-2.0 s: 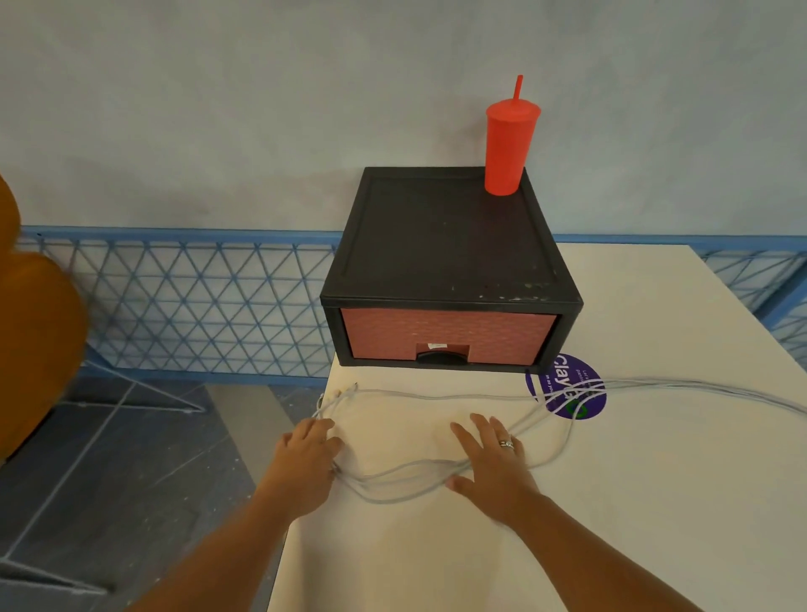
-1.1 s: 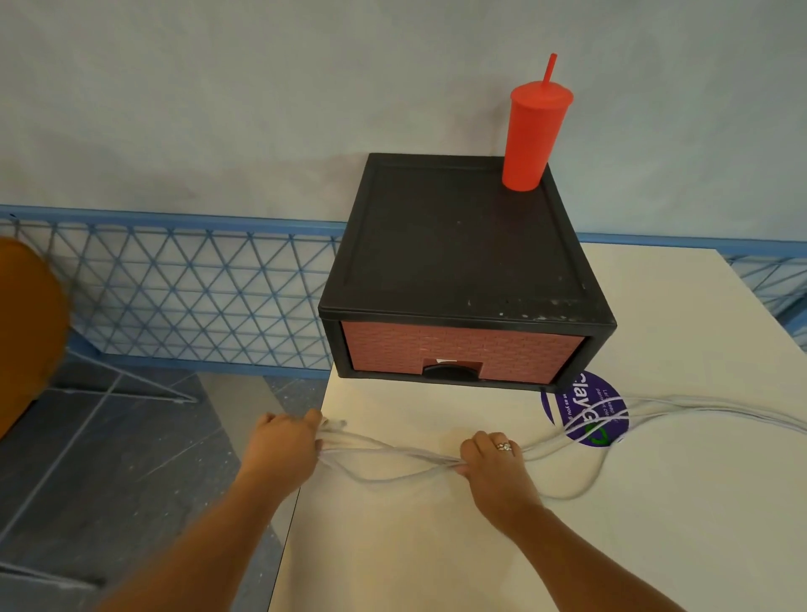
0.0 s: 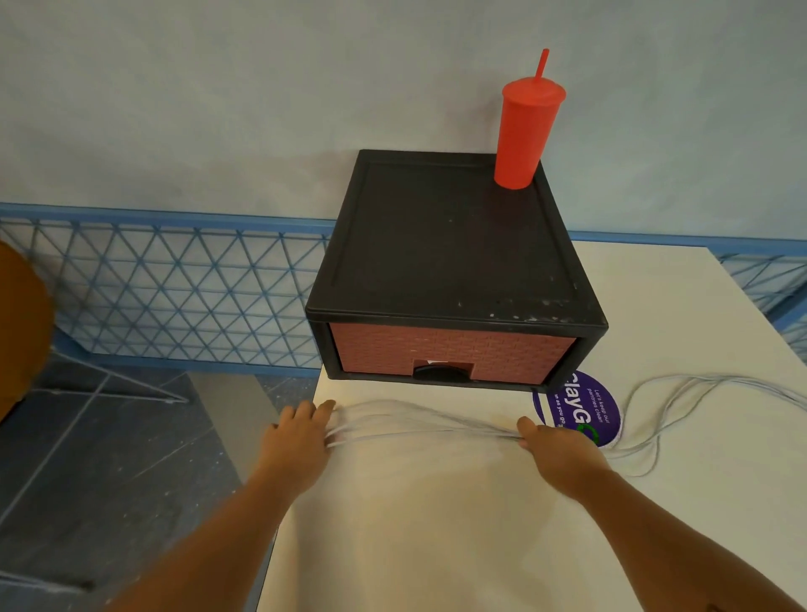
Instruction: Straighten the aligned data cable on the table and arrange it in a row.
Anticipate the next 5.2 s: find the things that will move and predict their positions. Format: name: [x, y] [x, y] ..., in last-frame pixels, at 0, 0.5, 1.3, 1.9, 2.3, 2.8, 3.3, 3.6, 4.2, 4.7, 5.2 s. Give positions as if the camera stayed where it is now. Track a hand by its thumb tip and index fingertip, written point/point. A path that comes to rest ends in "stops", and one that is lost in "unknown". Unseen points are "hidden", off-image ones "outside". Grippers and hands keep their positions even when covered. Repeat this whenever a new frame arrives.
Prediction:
bundle of white data cables: [504, 434] [526, 429] [524, 427] [508, 421] [541, 440] [553, 456] [554, 461] [553, 460] [555, 460] [579, 464] [611, 487]
left hand: [333, 431]/[332, 397] [329, 440]/[333, 439] [332, 460]/[359, 447] [346, 416]/[352, 424] [373, 418]/[358, 424] [375, 444]/[366, 432] [336, 372]/[363, 427] [348, 379]/[368, 430] [362, 394]/[367, 440] [368, 411]/[390, 459] [390, 444]/[390, 473]
right hand: [524, 440]/[523, 427] [545, 446]/[541, 420] [548, 442]/[543, 414] [517, 431]/[515, 405] [383, 419]/[373, 363] [367, 423]/[359, 423] [353, 428]/[347, 418] [361, 436]/[341, 418] [368, 441]/[355, 429] [407, 415]/[405, 411] [421, 428]/[424, 423]

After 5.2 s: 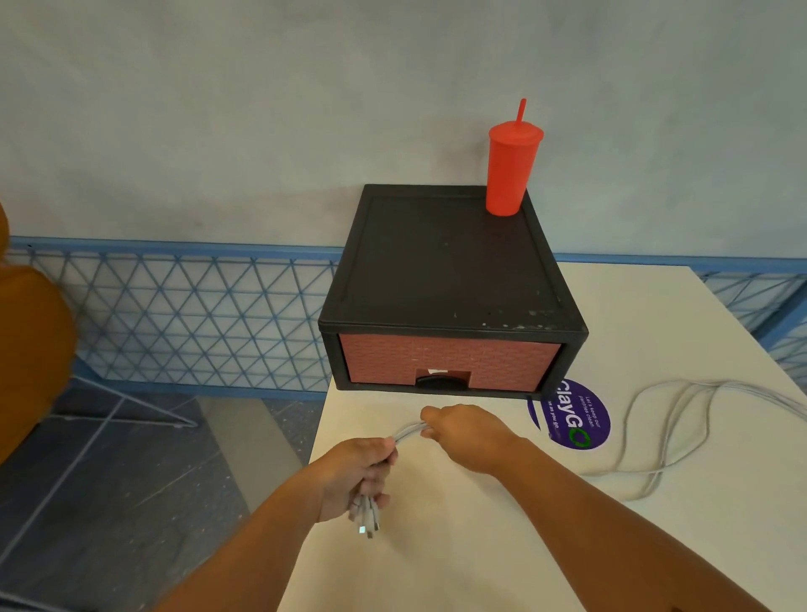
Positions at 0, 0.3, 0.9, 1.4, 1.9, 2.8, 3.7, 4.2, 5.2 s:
bundle of white data cables: [595, 474] [560, 451] [500, 452] [517, 449] [533, 448] [544, 459] [512, 464] [518, 434] [568, 462]
left hand: [395, 441]/[395, 466] [343, 418]/[343, 437] [339, 446]/[339, 467] [327, 415]/[332, 432] [308, 419]/[316, 432] [315, 492]/[317, 501] unknown
right hand: [423, 428]/[427, 425] [445, 434]/[461, 443] [501, 451]/[518, 462] [522, 447]/[532, 452] [546, 445]/[550, 442] [648, 440]/[631, 431] [695, 368]/[679, 360] [647, 331]/[633, 324] [628, 511]/[609, 471]

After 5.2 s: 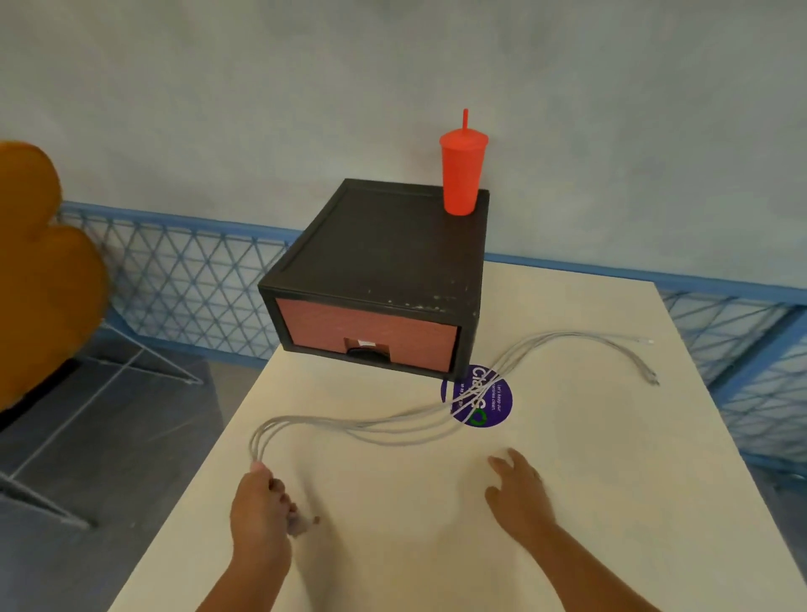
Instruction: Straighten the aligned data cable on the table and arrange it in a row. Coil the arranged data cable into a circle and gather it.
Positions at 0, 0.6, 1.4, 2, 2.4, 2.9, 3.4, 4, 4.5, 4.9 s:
bundle of white data cables: [422, 420] [442, 415] [401, 423] [416, 416] [441, 410] [452, 419] [438, 428] [450, 414] [426, 352] [420, 368]
left hand: [262, 463]/[272, 485] [320, 391]/[334, 427] [399, 303]/[423, 284] [398, 302]/[411, 297] [458, 380]/[467, 400] [445, 357]/[445, 405] [444, 365]/[435, 409] [446, 352]/[514, 391] [392, 324]/[450, 326] [406, 321]/[447, 306]
right hand: [489, 480]/[489, 447] [338, 384]/[313, 373] [387, 432]/[391, 449] [413, 414]/[421, 406] [419, 413]/[421, 399] [471, 343]/[441, 380] [451, 345]/[425, 385] [480, 342]/[452, 385] [478, 381]/[477, 416] [429, 417]/[437, 437]

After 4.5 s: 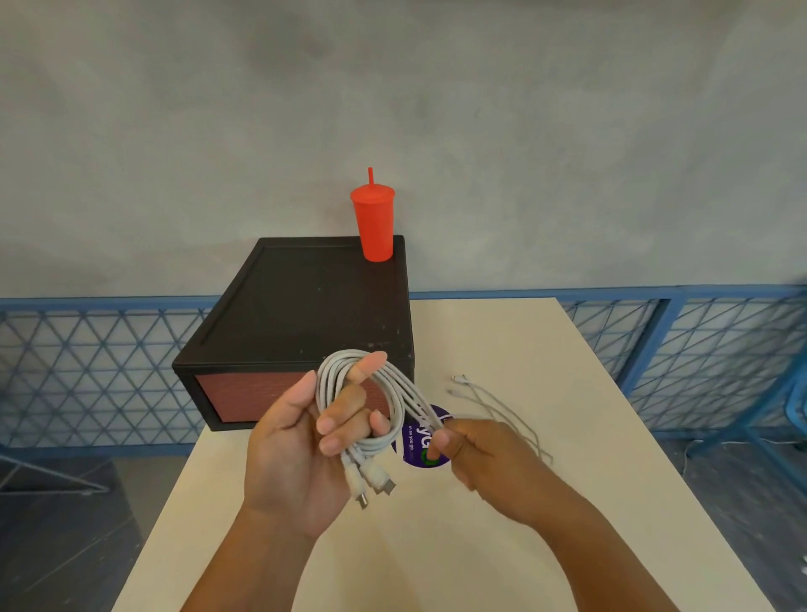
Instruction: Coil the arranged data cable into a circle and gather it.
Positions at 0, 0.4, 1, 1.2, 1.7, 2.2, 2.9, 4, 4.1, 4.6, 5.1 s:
bundle of white data cables: [372, 406] [369, 424] [336, 410] [367, 451] [370, 455] [371, 454] [367, 413] [387, 481] [390, 487] [401, 468] [409, 462]
left hand: [334, 385]/[391, 376] [348, 380]/[386, 357] [307, 378]/[377, 376] [357, 401]/[420, 414] [357, 387]/[418, 430] [379, 399]/[419, 440] [339, 362]/[386, 345] [424, 477]/[426, 481] [414, 478]/[415, 491] [388, 393]/[408, 454] [437, 440]/[433, 444]
right hand: [427, 425]/[432, 460] [387, 472]/[397, 492] [414, 454]/[417, 469] [391, 440]/[369, 377] [398, 376]/[377, 406] [401, 376]/[390, 406] [377, 486]/[383, 508] [381, 444]/[383, 435] [370, 451]/[376, 446] [415, 385]/[397, 426] [436, 381]/[413, 408]

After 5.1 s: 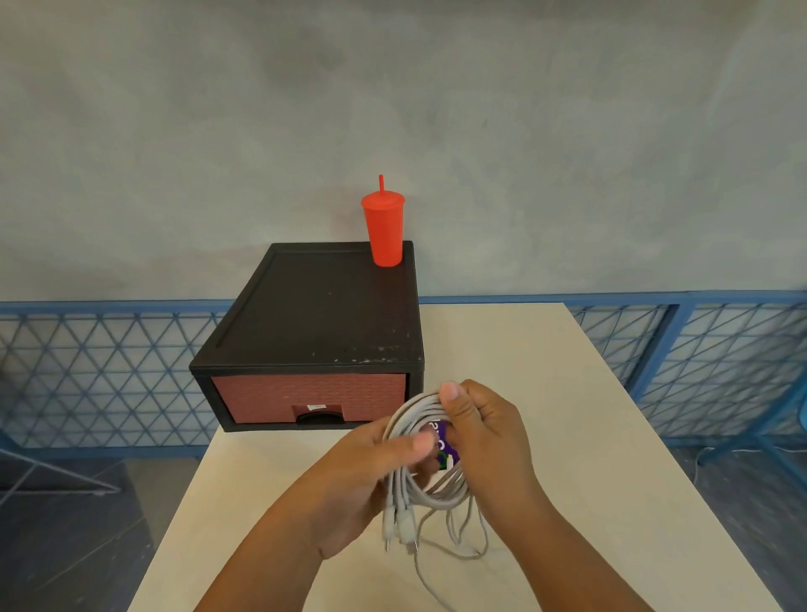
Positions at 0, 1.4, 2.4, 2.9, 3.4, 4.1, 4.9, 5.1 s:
bundle of white data cables: [424, 461] [438, 436] [413, 447] [425, 442] [432, 436] [432, 445] [431, 451] [438, 439]
left hand: [450, 439]/[447, 443] [455, 422]/[463, 400] [407, 386]/[408, 369] [412, 384]/[449, 410] [425, 416]/[454, 408] [401, 397]/[449, 402] [417, 429]/[457, 446] [382, 418]/[434, 414]
right hand: [450, 382]/[427, 409] [476, 353]/[442, 376] [420, 421]/[401, 410] [427, 402]/[420, 366] [440, 385]/[415, 346] [436, 394]/[416, 356] [443, 394]/[419, 375] [453, 388]/[431, 370]

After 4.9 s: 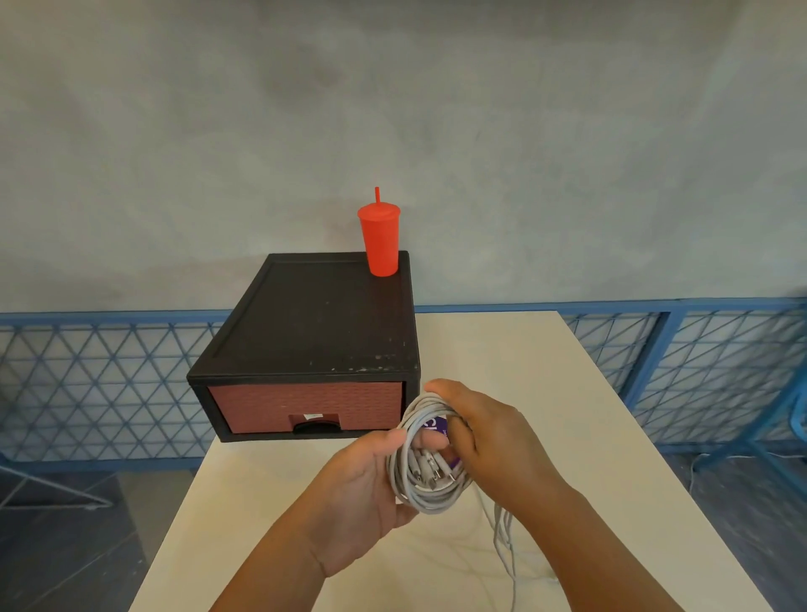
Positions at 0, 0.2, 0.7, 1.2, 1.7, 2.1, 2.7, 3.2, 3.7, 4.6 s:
bundle of white data cables: [427, 457] [434, 445] [433, 450] [428, 452] [427, 473] [428, 476] [448, 481] [413, 445] [416, 444] [409, 416]
left hand: [413, 435]/[453, 452] [379, 425]/[430, 421] [432, 423]/[444, 430] [424, 450]/[425, 444] [395, 494]/[438, 452] [393, 486]/[432, 468] [453, 439]/[440, 461] [379, 381]/[407, 422] [387, 402]/[416, 424] [346, 358]/[402, 397]
right hand: [438, 400]/[415, 382] [448, 395]/[426, 377] [438, 401]/[422, 379] [426, 410]/[406, 402] [423, 427]/[404, 416] [413, 448]/[441, 438] [438, 339]/[471, 370] [450, 396]/[450, 429] [429, 404]/[416, 409] [429, 384]/[413, 359]

